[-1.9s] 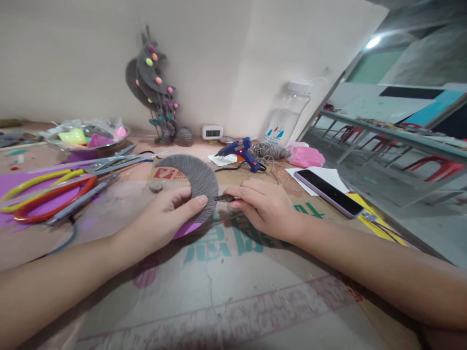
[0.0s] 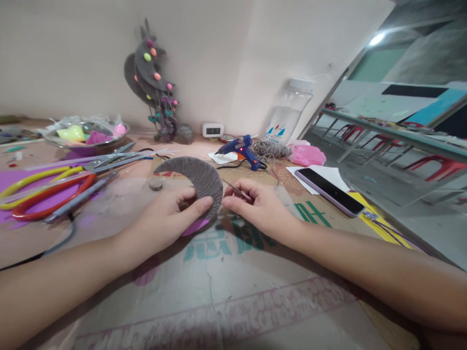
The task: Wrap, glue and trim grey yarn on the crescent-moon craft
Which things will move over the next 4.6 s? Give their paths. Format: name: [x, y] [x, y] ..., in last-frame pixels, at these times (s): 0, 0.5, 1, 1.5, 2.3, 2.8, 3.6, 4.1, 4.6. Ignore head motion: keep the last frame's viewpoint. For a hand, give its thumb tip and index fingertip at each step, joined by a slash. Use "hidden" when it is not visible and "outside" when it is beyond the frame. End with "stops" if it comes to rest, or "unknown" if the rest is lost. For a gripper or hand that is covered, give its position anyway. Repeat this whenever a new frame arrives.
grey yarn-wrapped crescent moon: [207, 182] [211, 183] [211, 183] [211, 182] [222, 183] [221, 181] [220, 182] [222, 182] [219, 180]
small metal thread snips: [239, 192] [240, 194] [238, 201] [240, 197] [248, 178] [246, 177] [246, 178] [247, 177] [237, 177]
left hand: [212, 199]/[194, 219] [214, 200]/[196, 219] [210, 194]/[194, 218] [205, 191]/[197, 214] [219, 212]/[214, 193] [218, 214]/[223, 189] [216, 204]/[209, 223] [215, 210]/[213, 209] [216, 211]/[221, 187]
right hand: [221, 199]/[228, 200] [225, 196]/[231, 208] [220, 206]/[226, 215] [221, 203]/[226, 212] [234, 186]/[245, 208] [233, 184]/[236, 201] [232, 186]/[239, 201] [232, 185]/[239, 202] [240, 181]/[232, 180]

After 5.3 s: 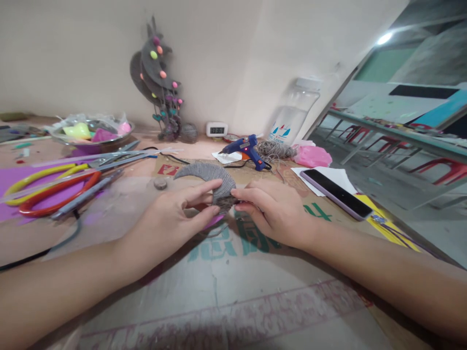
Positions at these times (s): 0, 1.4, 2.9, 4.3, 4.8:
small metal thread snips: [236, 200] [237, 202] [232, 202] [250, 196] [254, 187]
left hand: [218, 207]/[222, 182] [218, 209]/[223, 182] [218, 209]/[225, 185] [214, 197]/[202, 220] [219, 206]/[214, 216]
right hand: [240, 204]/[234, 198] [238, 206]/[235, 197] [238, 205]/[234, 198] [234, 198]/[238, 206] [238, 190]/[242, 199]

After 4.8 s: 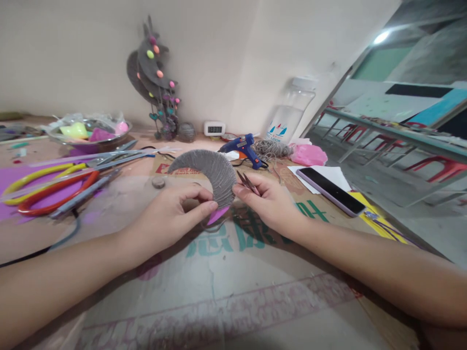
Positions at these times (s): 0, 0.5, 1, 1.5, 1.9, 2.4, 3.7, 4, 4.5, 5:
small metal thread snips: [250, 185] [249, 181] [246, 182] [247, 180] [246, 175] [235, 200] [229, 202] [226, 203] [230, 200] [231, 202]
left hand: [215, 203]/[211, 213] [218, 207]/[214, 215] [216, 213]/[214, 214] [224, 212]/[218, 204] [219, 211]/[223, 193] [212, 205]/[219, 189] stops
right hand: [234, 187]/[238, 197] [234, 186]/[237, 194] [234, 187]/[236, 195] [236, 186]/[239, 194] [243, 179]/[239, 186] [234, 207]/[232, 198] stops

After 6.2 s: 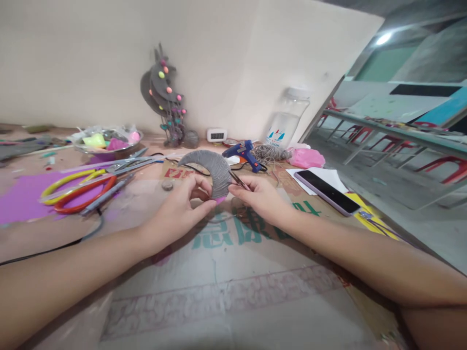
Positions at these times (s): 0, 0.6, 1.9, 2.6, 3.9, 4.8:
grey yarn-wrapped crescent moon: [217, 167] [205, 170] [199, 165] [199, 167] [189, 163] [187, 165]
small metal thread snips: [240, 182] [242, 166] hidden hidden [229, 183] [229, 183]
blue hot glue gun: [243, 152] [243, 152] [243, 152] [243, 152] [243, 152] [264, 150]
left hand: [216, 201]/[211, 193] [208, 178]/[200, 195] [203, 174]/[199, 189] [205, 177]/[201, 194] [194, 166]/[192, 191] [198, 172]/[194, 194]
right hand: [229, 185]/[234, 193] [235, 171]/[228, 168] [213, 180]/[216, 189] [213, 182]/[216, 190] [261, 150]/[265, 153] [252, 161]/[250, 164]

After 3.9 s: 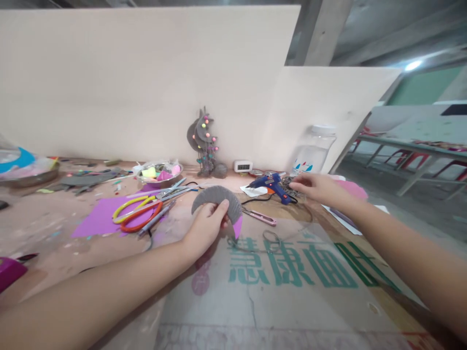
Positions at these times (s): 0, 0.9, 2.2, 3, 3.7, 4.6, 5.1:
blue hot glue gun: [271, 183] [294, 187] [283, 245] [282, 245] [283, 244] [285, 238] [286, 232]
left hand: [230, 200]/[227, 223] [233, 205]/[228, 226] [233, 209]/[227, 230] [234, 211]/[227, 231] [235, 211]/[229, 231] [234, 209]/[229, 229] [235, 206]/[231, 226]
right hand: [289, 185]/[293, 188] [282, 197]/[280, 199] [271, 256]/[280, 252] [270, 256]/[280, 251] [270, 255]/[281, 251] [273, 247]/[283, 248] [273, 239]/[276, 235]

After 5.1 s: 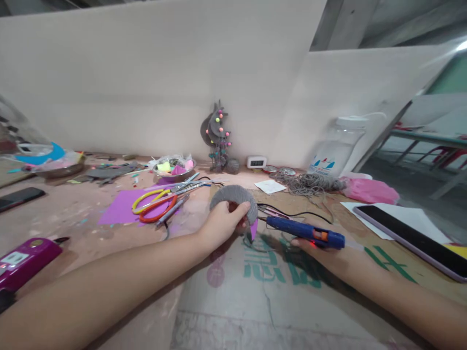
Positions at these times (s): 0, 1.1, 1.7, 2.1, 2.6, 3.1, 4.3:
blue hot glue gun: [305, 231] [309, 233] [308, 232] [308, 235] [307, 232] [309, 221] [290, 178]
right hand: [290, 237]/[293, 233] [295, 241]/[296, 235] [296, 241]/[296, 235] [294, 242]/[294, 235] [294, 239]/[292, 231] [299, 224]/[302, 226] [287, 226]/[291, 224]

